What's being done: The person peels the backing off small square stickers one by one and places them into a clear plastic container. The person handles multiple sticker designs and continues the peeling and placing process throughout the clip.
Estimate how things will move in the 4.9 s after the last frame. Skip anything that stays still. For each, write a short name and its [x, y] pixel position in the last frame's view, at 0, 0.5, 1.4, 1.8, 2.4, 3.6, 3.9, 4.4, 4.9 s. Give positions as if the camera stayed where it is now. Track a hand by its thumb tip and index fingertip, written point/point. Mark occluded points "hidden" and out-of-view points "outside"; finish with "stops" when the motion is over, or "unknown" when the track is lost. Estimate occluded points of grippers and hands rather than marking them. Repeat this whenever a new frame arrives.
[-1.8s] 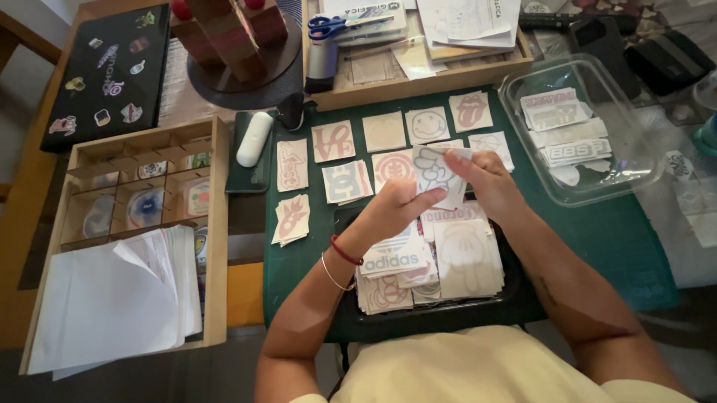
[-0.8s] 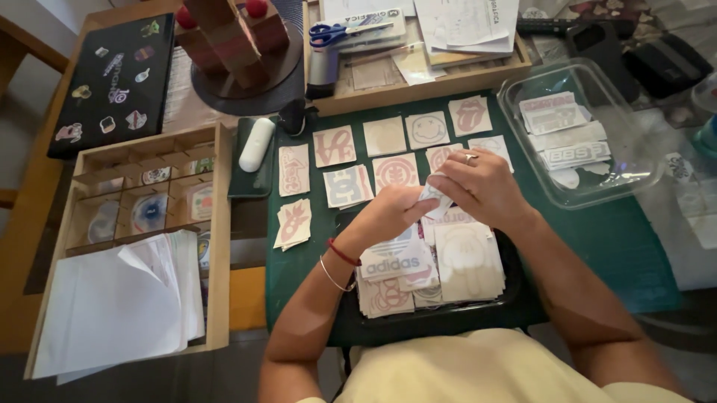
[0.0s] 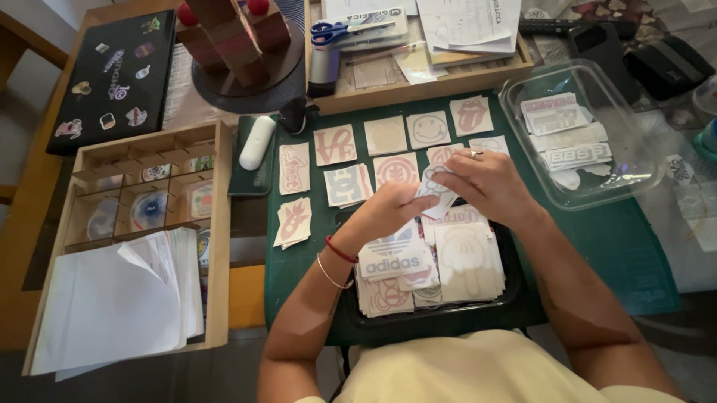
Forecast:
stack of small shaka-hand stickers: [436, 191] [435, 190] [430, 198] [433, 199] [433, 196] [438, 173] [436, 173] [435, 174] [433, 167]
left hand: [435, 202]/[423, 208] [434, 187]/[423, 189] [427, 180]/[425, 174] [426, 175]/[427, 178] [425, 173]/[422, 180] [428, 175]/[407, 194] [428, 174]/[405, 192] [425, 172]/[403, 191] [420, 165]/[410, 182]
right hand: [438, 179]/[451, 181] [436, 178]/[450, 183] [430, 185]/[444, 189] [433, 185]/[445, 188] [432, 183]/[443, 183] [438, 170]/[456, 189] [437, 170]/[455, 186] [443, 175]/[451, 191] [441, 176]/[436, 184]

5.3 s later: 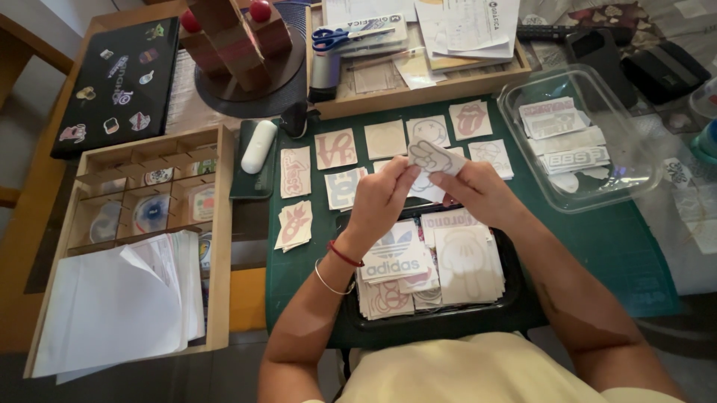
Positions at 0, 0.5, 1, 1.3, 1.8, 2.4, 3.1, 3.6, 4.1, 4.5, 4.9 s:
stack of small shaka-hand stickers: [432, 168] [434, 162] [431, 158] [430, 157] [428, 159] [431, 157] [419, 164] [426, 166] [405, 159] [426, 172] [430, 174]
left hand: [418, 169]/[413, 181] [424, 173]/[413, 193] [424, 174]/[417, 190] [421, 171]/[416, 189] [428, 178]/[412, 192] [426, 176]/[417, 188] [423, 171]/[433, 168] [422, 163]/[431, 169] [398, 154]/[411, 154] [415, 166]/[418, 158] [421, 168]/[430, 171]
right hand: [433, 175]/[433, 184] [432, 178]/[438, 185] [436, 163]/[443, 180] [434, 177]/[442, 183] [442, 168]/[448, 187] [435, 178]/[444, 182] [432, 181]/[442, 187] [445, 161]/[449, 168] [489, 126]/[483, 130] [448, 159]/[437, 152] [463, 150]/[439, 158]

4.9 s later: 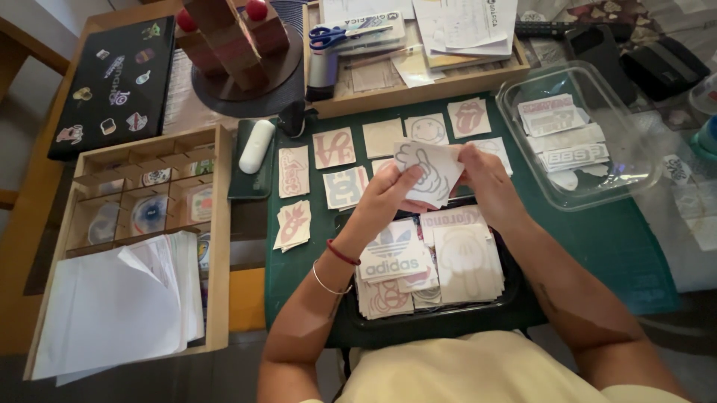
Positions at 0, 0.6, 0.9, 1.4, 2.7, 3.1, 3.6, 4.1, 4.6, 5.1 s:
stack of small shaka-hand stickers: [428, 172] [434, 180] [432, 190] [421, 186] [408, 177] [405, 172] [404, 168] [406, 169] [433, 180] [418, 176]
left hand: [419, 167]/[429, 169] [433, 187]/[435, 198] [447, 210]/[459, 201] [441, 194]/[454, 187] [429, 181]/[433, 162] [428, 176]/[428, 159] [426, 165]/[430, 161] [430, 169]/[431, 166] [439, 195]/[440, 178] [436, 179]/[437, 183]
right hand: [461, 148]/[437, 157] [434, 177]/[431, 173] [433, 187]/[433, 187] [431, 183]/[429, 161] [408, 213]/[410, 151] [410, 208]/[413, 149] [411, 204]/[421, 141] [413, 202]/[421, 144] [417, 194]/[429, 155] [442, 165]/[436, 152]

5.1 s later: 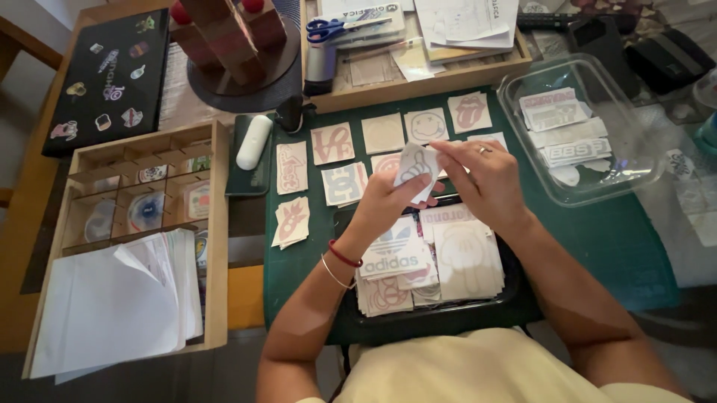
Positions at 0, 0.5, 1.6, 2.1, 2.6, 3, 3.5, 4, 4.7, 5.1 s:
stack of small shaka-hand stickers: [417, 171] [419, 172] [429, 183] [433, 186] [429, 169] [428, 174] [429, 164] [443, 153] [592, 238] [582, 244]
left hand: [435, 174]/[436, 178] [436, 177]/[439, 179] [445, 186]/[455, 187] [446, 198]/[453, 196] [424, 161]/[433, 176] [425, 168]/[432, 181] [421, 166]/[434, 166] [426, 178]/[434, 170] [444, 174]/[454, 160] [440, 202]/[447, 172]
right hand: [440, 160]/[435, 146] [437, 163]/[437, 150] [440, 165]/[438, 172] [435, 166]/[451, 193] [442, 156]/[453, 174] [437, 160]/[460, 175] [433, 162]/[436, 156] [457, 152]/[463, 141] [606, 240]/[596, 233] [592, 245]/[592, 247]

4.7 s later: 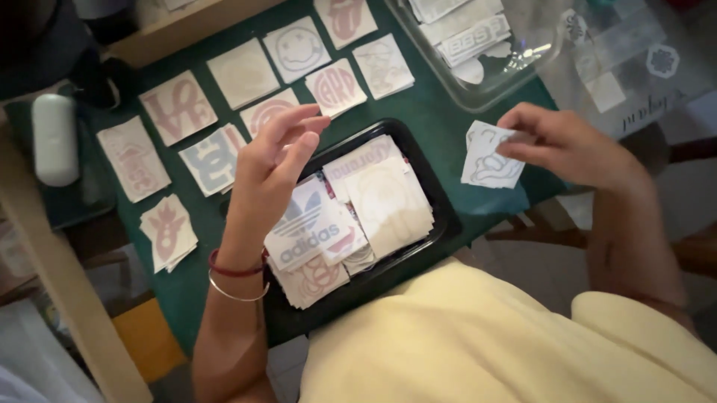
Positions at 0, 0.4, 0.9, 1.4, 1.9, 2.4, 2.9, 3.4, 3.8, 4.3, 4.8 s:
stack of small shaka-hand stickers: [492, 156] [484, 163] [456, 171] [449, 161] [436, 143] [421, 130] stops
stack of large pale middle-finger stickers: [390, 207] [390, 207] [390, 207] [390, 207] [390, 207] [390, 207] [390, 207] [390, 207] [396, 198] [277, 77] [287, 116]
left hand: [312, 136]/[320, 111] [325, 165]/[321, 125] [319, 176]/[333, 152] [313, 176]/[330, 157] [313, 176]/[330, 157] [312, 178]/[329, 159] [314, 177]/[330, 159] [311, 175]/[324, 157] [314, 167]/[320, 149] [228, 126]/[248, 112] [246, 132]/[238, 108]
right hand: [505, 150]/[494, 143] [493, 156]/[493, 157] [457, 163]/[464, 144] [463, 151]/[456, 144] [441, 176]/[447, 132] [443, 150]/[436, 133] [432, 150]/[431, 140] [369, 216]/[363, 174] [401, 176]/[390, 169] [314, 76]/[322, 68] [297, 136]/[292, 117]

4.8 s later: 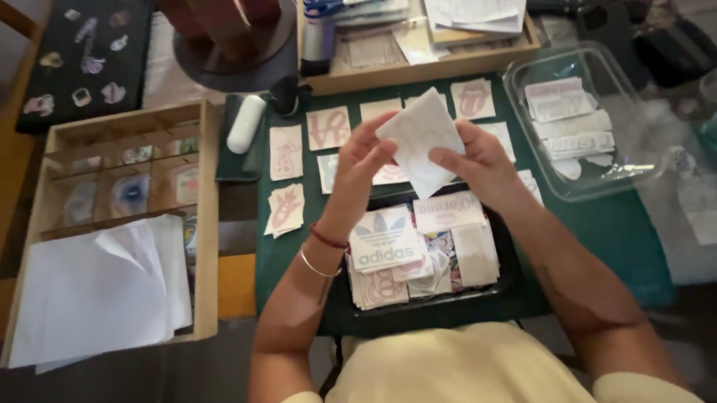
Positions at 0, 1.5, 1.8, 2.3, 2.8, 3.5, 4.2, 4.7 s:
stack of large pale middle-finger stickers: [422, 142] [416, 175] [418, 178] [416, 179] [418, 169] [418, 170] [432, 155] [434, 142]
left hand: [399, 141]/[399, 123] [418, 143]/[413, 183] [421, 146]/[411, 184] [403, 140]/[413, 183] [410, 146]/[410, 165] [411, 147]/[410, 167] [430, 166]/[427, 162] [422, 160]/[419, 164]
right hand: [428, 157]/[429, 143] [414, 175]/[440, 196] [416, 170]/[450, 197] [416, 179]/[459, 193] [419, 163]/[459, 187] [423, 160]/[461, 184] [441, 142]/[463, 172] [437, 146]/[463, 163]

